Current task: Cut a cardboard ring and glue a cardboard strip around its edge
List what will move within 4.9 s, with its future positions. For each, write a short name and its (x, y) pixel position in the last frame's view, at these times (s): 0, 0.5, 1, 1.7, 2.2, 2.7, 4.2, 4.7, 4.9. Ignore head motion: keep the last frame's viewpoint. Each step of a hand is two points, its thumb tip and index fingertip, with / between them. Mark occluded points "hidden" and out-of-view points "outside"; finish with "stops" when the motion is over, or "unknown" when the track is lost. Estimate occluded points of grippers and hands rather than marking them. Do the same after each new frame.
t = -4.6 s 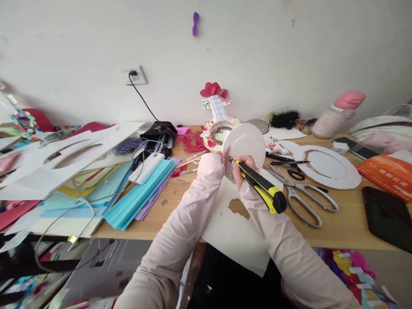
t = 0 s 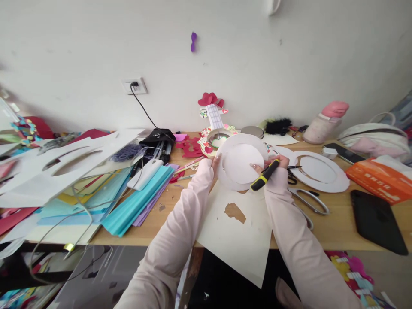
white cardboard ring: (242, 161) (235, 164) (216, 137) (210, 130) (211, 130) (212, 130) (245, 159) (231, 172) (218, 170)
white cardboard disc: (244, 163) (255, 157) (248, 213) (248, 213) (248, 213) (248, 213) (144, 171) (138, 185) (138, 185)
yellow and black utility knife: (265, 175) (293, 172) (280, 177) (267, 187) (250, 205) (258, 189) (301, 179) (291, 185) (286, 188)
left hand: (221, 153)/(221, 165) (218, 155)/(214, 167) (211, 144)/(205, 158) (205, 144)/(203, 155) unknown
right hand: (252, 162)/(272, 160) (270, 156)/(284, 161) (252, 168)/(262, 167) (246, 177)/(256, 170) (245, 178)/(245, 181) (251, 169)/(254, 167) (260, 162)/(265, 163) unknown

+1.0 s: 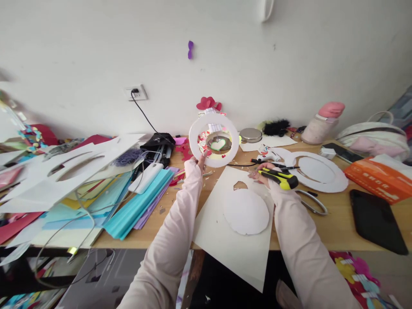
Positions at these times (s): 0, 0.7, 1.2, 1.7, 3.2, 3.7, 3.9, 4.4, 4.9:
white cardboard ring: (214, 140) (208, 134) (208, 134) (209, 134) (243, 161) (229, 174) (217, 172) (225, 169) (230, 171)
white cardboard disc: (246, 211) (246, 211) (246, 211) (246, 211) (144, 175) (139, 189) stops
yellow and black utility knife: (278, 178) (265, 188) (249, 206) (256, 190) (299, 180) (288, 186) (284, 189) (264, 220) (265, 227)
right hand: (250, 170)/(261, 168) (244, 179)/(254, 171) (243, 180)/(244, 183) (249, 171)/(252, 168) (258, 163)/(263, 164) unknown

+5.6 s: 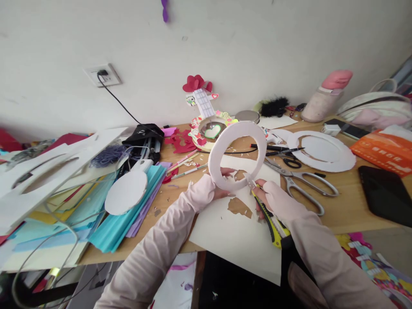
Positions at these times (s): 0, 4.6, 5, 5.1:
yellow and black utility knife: (269, 216) hidden (252, 188) (277, 204)

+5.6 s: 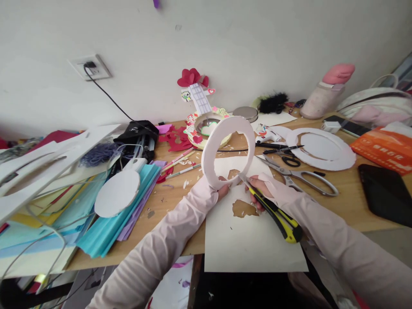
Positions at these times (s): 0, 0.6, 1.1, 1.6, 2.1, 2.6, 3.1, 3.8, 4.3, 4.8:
white cardboard ring: (229, 154) (234, 155) (234, 155) (229, 154) (228, 154) (224, 152) (240, 133) (235, 136) (227, 138) (250, 156)
yellow and black utility knife: (273, 211) (274, 213) (270, 213) (267, 213) (265, 212) (268, 213) (266, 193) (261, 200) (264, 198) (282, 210)
left hand: (227, 185)/(225, 190) (229, 187)/(223, 191) (230, 187)/(221, 191) (229, 185)/(221, 192) (233, 185)/(222, 192) (234, 182)/(222, 191) (230, 175)/(217, 172) (215, 159)/(216, 169) (232, 173)/(227, 183) (227, 182)/(223, 185)
right hand: (250, 178)/(249, 188) (247, 179)/(247, 189) (243, 180)/(244, 189) (244, 178)/(244, 187) (239, 179)/(243, 188) (238, 175)/(245, 183) (249, 162)/(260, 171) (245, 166)/(256, 175) (259, 156)/(258, 169) (253, 173)/(258, 186)

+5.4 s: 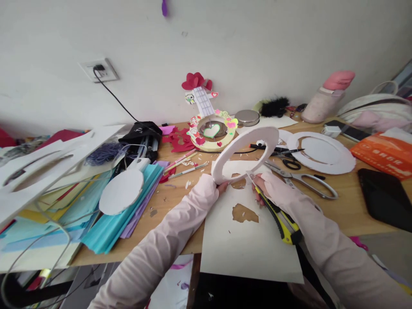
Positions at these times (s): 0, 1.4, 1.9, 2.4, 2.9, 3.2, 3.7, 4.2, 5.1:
yellow and black utility knife: (278, 213) (273, 209) (274, 209) (276, 212) (274, 210) (277, 214) (276, 220) (273, 216) (273, 220)
right hand: (252, 175)/(254, 188) (246, 173)/(248, 174) (257, 171)/(258, 181) (254, 172)/(256, 182) (254, 171)/(256, 183) (251, 175)/(255, 188) (246, 178)/(253, 192) (248, 176)/(252, 190) (241, 177)/(249, 191)

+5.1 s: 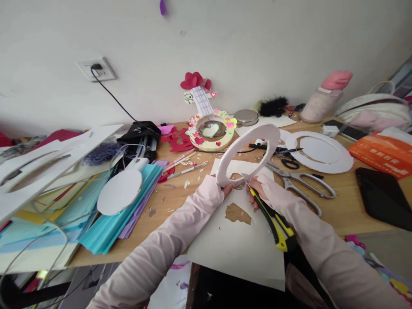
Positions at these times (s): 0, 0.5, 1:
white cardboard ring: (248, 156) (233, 149) (230, 149)
yellow and black utility knife: (272, 219) (278, 198) (268, 203)
left hand: (233, 183)/(227, 184) (225, 180)/(221, 182) (234, 184)/(230, 190)
right hand: (240, 177)/(247, 191) (263, 155)/(268, 164) (253, 158)/(262, 169)

